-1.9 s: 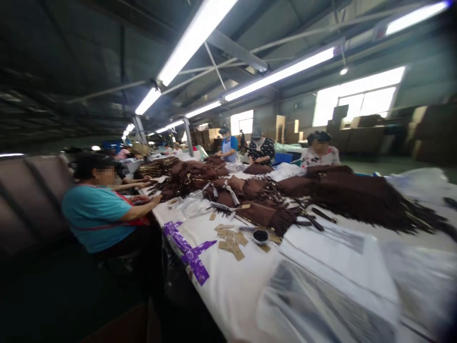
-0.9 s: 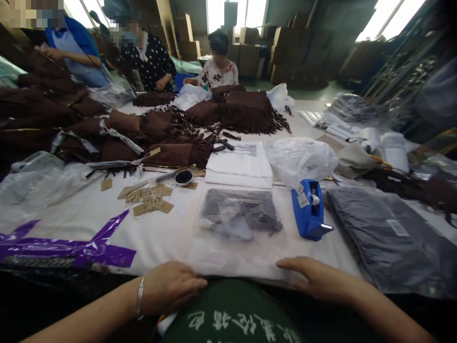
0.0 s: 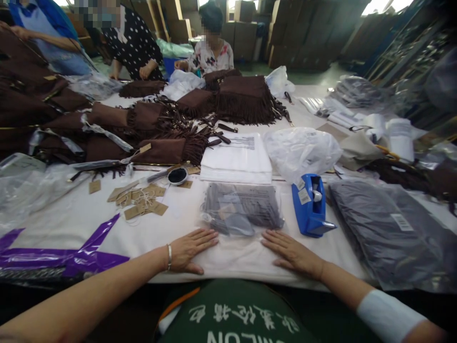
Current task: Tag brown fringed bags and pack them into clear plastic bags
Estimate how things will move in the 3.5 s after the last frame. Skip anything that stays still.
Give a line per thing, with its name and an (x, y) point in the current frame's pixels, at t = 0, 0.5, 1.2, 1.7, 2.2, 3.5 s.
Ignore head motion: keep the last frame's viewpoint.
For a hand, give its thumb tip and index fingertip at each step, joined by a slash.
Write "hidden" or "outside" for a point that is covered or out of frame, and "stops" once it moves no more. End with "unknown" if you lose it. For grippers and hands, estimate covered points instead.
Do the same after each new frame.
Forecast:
brown fringed bag in clear plastic packaging: (240, 213) (241, 209) (239, 229) stops
left hand: (201, 277)/(217, 243) (196, 225)/(201, 229) (215, 230)/(222, 223) (236, 241)/(245, 237) stops
right hand: (276, 266)/(264, 245) (288, 257)/(277, 241) (278, 241)/(278, 247) (346, 226)/(334, 223) (335, 234)/(331, 234) (255, 222)/(250, 196)

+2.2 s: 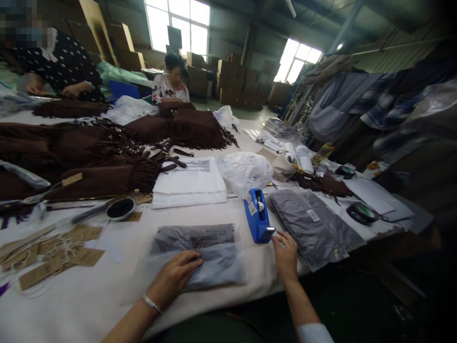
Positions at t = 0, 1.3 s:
right hand: (276, 239)/(274, 239) (214, 245)/(207, 218)

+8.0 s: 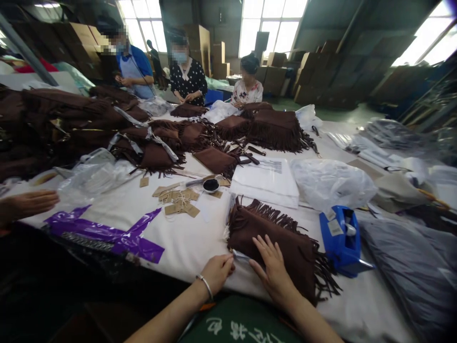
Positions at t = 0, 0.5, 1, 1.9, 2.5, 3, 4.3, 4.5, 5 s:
kraft paper hang tag with string: hidden hidden hidden (220, 256) (233, 256) (244, 241) hidden hidden (260, 237)
left hand: (233, 258)/(236, 269) (227, 205)/(224, 209) (208, 212)/(206, 219) (227, 271)/(220, 283) (233, 267)/(231, 255) (244, 242)/(243, 232) (257, 254)/(256, 256) (257, 256)/(254, 260) (231, 246)/(238, 257)
right hand: (252, 262)/(252, 240) (253, 259)/(239, 242) (255, 259)/(239, 241) (255, 260)/(240, 241) (254, 261)/(240, 241) (258, 266)/(248, 249) (258, 248)/(248, 235) (256, 258)/(246, 241) (259, 251)/(247, 237)

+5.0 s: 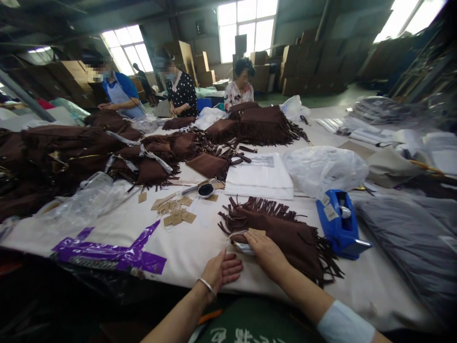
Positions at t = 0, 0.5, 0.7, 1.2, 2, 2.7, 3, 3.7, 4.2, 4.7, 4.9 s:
brown fringed bag: (275, 241) (271, 243) (269, 244) (275, 246) (266, 241) (270, 244) (268, 242) (262, 246) (256, 237) (255, 231) (250, 232)
kraft paper hang tag with string: (257, 233) (254, 241) (251, 244) (246, 242) stops
left hand: (228, 246)/(237, 256) (236, 227)/(238, 227) (225, 220)/(234, 221) (248, 241)/(250, 229) (274, 273)/(294, 250) (291, 263)/(307, 257) (296, 272)/(309, 267) (220, 211)/(223, 218) (251, 200)/(256, 212) (256, 219)/(262, 211) (256, 266)/(266, 250)
right hand: (256, 247)/(244, 235) (265, 264)/(243, 244) (261, 267)/(240, 246) (244, 279)/(235, 256) (312, 259)/(309, 242) (338, 247)/(302, 238) (326, 228)/(300, 220) (329, 236)/(316, 235) (284, 203)/(275, 214) (269, 208)/(261, 207) (279, 243)/(269, 231)

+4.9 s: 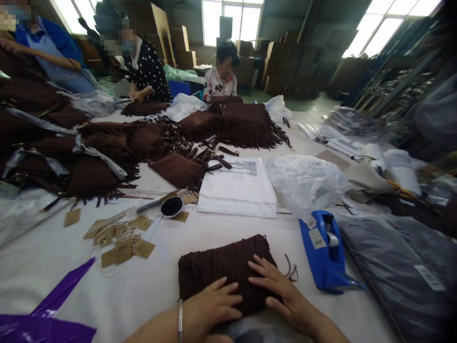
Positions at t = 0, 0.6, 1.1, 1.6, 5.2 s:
brown fringed bag: (227, 276) (224, 279) (233, 292) (235, 302) (239, 300)
left hand: outside/(248, 321) (267, 319)/(273, 280) (264, 319)/(277, 299) (201, 318)/(213, 301) (198, 227)/(201, 213)
right hand: (266, 305)/(252, 283) (320, 302)/(296, 310) (321, 295)/(295, 281) outside/(273, 310) unknown

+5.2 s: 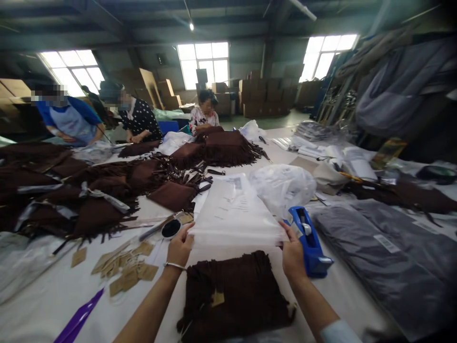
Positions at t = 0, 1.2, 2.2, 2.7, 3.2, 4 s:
brown fringed bag: (236, 295) hidden (230, 315) (231, 318) (227, 316) (230, 274)
kraft paper hang tag with string: (218, 298) hidden (212, 319) (216, 318) hidden hidden
clear plastic bag: (234, 214) hidden (232, 276) (232, 304) (231, 322) (233, 295)
left hand: (194, 238)/(196, 227) (176, 247)/(179, 247) (178, 311)/(190, 306) outside outside outside

